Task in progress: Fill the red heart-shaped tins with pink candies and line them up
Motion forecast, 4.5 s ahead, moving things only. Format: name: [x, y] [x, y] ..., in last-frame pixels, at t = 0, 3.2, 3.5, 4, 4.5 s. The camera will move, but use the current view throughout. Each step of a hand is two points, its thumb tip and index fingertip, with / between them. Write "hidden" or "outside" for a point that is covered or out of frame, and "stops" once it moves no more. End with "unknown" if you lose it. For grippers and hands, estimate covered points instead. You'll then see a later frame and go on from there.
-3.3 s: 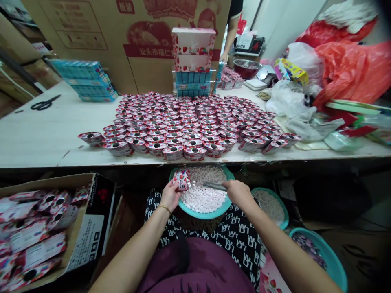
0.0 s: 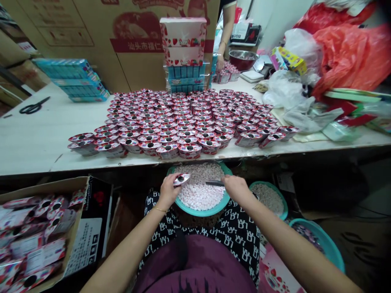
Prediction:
metal scoop: [215, 183] [201, 185] [203, 181] [212, 180] [201, 186]
red strawberry-print tin: [181, 179] [74, 143] stops
red strawberry-print tin: hidden [130, 195] [185, 182] [186, 179] [171, 180]
left hand: [180, 186]/[182, 175] [132, 201]/[127, 190] [186, 186]/[189, 178] [184, 185]/[185, 177] [172, 185]/[169, 178]
right hand: [224, 183]/[220, 186] [211, 188]/[207, 186] [221, 183]/[214, 182] [224, 181]/[221, 184] [209, 187]/[206, 186]

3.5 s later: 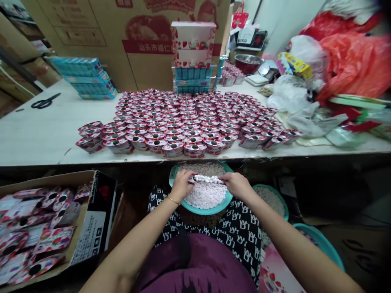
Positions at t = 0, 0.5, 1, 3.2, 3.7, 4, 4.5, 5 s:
metal scoop: [208, 179] [217, 178] [205, 185] hidden [201, 190] [202, 185] [210, 178] [211, 179]
red strawberry-print tin: [191, 179] [191, 177] [176, 177] [94, 137] stops
left hand: [191, 183]/[194, 176] [189, 182]/[191, 175] [177, 182]/[175, 175] [53, 184]/[50, 178] unknown
right hand: [226, 182]/[219, 181] [230, 180]/[226, 183] [214, 186]/[210, 185] unknown

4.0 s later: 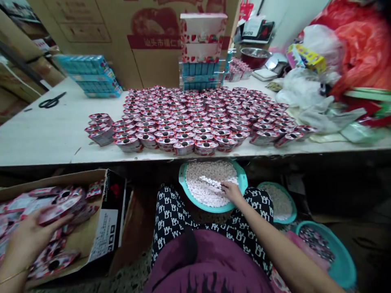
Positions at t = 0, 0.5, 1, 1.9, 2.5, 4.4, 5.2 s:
metal scoop: [211, 183] [222, 176] [223, 177] [213, 180] [219, 174] hidden [212, 187]
red strawberry-print tin: hidden [200, 178] [206, 178] [189, 175] [201, 176] [104, 141] [104, 141]
right hand: [222, 187]/[218, 187] [237, 181]/[230, 180] [238, 180]/[232, 181] [223, 181]/[219, 180] [230, 173]/[227, 177] unknown

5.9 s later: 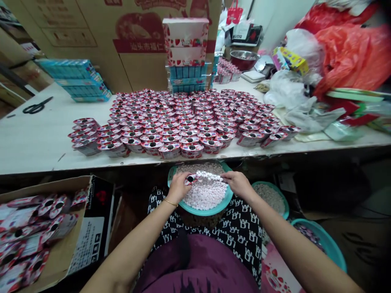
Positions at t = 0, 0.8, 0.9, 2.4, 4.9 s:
metal scoop: [210, 176] [209, 186] [204, 185] [213, 182] [202, 188]
red strawberry-print tin: [190, 179] [182, 176] [180, 176] [184, 180] [86, 146]
left hand: [189, 185]/[191, 175] [181, 181]/[182, 172] [180, 181]/[179, 173] [185, 187]/[185, 177] [58, 205]/[66, 200]
right hand: [223, 179]/[218, 178] [218, 187]/[213, 187] [211, 187]/[206, 186] [227, 183]/[222, 183] [203, 189]/[200, 188]

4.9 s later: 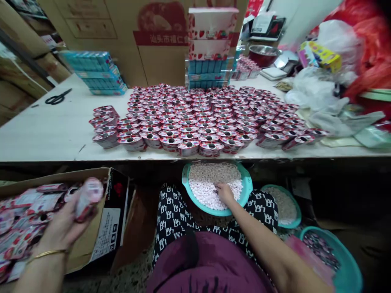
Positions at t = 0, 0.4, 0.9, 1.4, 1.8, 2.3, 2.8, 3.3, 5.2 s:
metal scoop: [216, 187] [221, 179] [224, 180] [235, 186] [218, 187] [222, 177] [228, 171] [225, 171] [216, 191]
red strawberry-print tin: [89, 199] [191, 180] [208, 180] [204, 176] [199, 176] [204, 178] [205, 176] [204, 175] [107, 144]
left hand: [83, 194]/[90, 190] [194, 187]/[191, 173] [207, 184]/[212, 177] [204, 181]/[206, 173] [202, 182]/[199, 173] [204, 182]/[208, 174] [205, 182]/[206, 173] [206, 182]/[205, 173] [57, 218]/[52, 222]
right hand: [218, 188]/[214, 187] [234, 184]/[229, 183] [240, 181]/[236, 184] [248, 187]/[242, 188] [222, 186]/[218, 184] [242, 178]/[234, 179] [243, 174]/[239, 176] [237, 175]/[234, 177] [219, 190]/[215, 190]

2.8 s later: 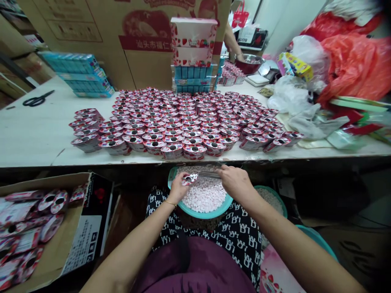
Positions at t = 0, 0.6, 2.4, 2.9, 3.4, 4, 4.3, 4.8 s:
metal scoop: [210, 174] [206, 173] [202, 194] [198, 188] [202, 185] [211, 184] [208, 181] [204, 190]
red strawberry-print tin: [189, 179] [188, 178] [87, 148] stops
red strawberry-print tin: hidden hidden hidden hidden [83, 198] [194, 186] [196, 183] [175, 180]
left hand: [189, 185]/[190, 176] [190, 185]/[189, 176] [26, 230]/[20, 234] unknown
right hand: [223, 177]/[220, 178] [217, 178]/[215, 179] [205, 193]/[201, 193] [207, 194]/[204, 196] [211, 192]/[206, 191] [228, 187]/[223, 188] [221, 181]/[219, 185] [207, 191]/[203, 191]

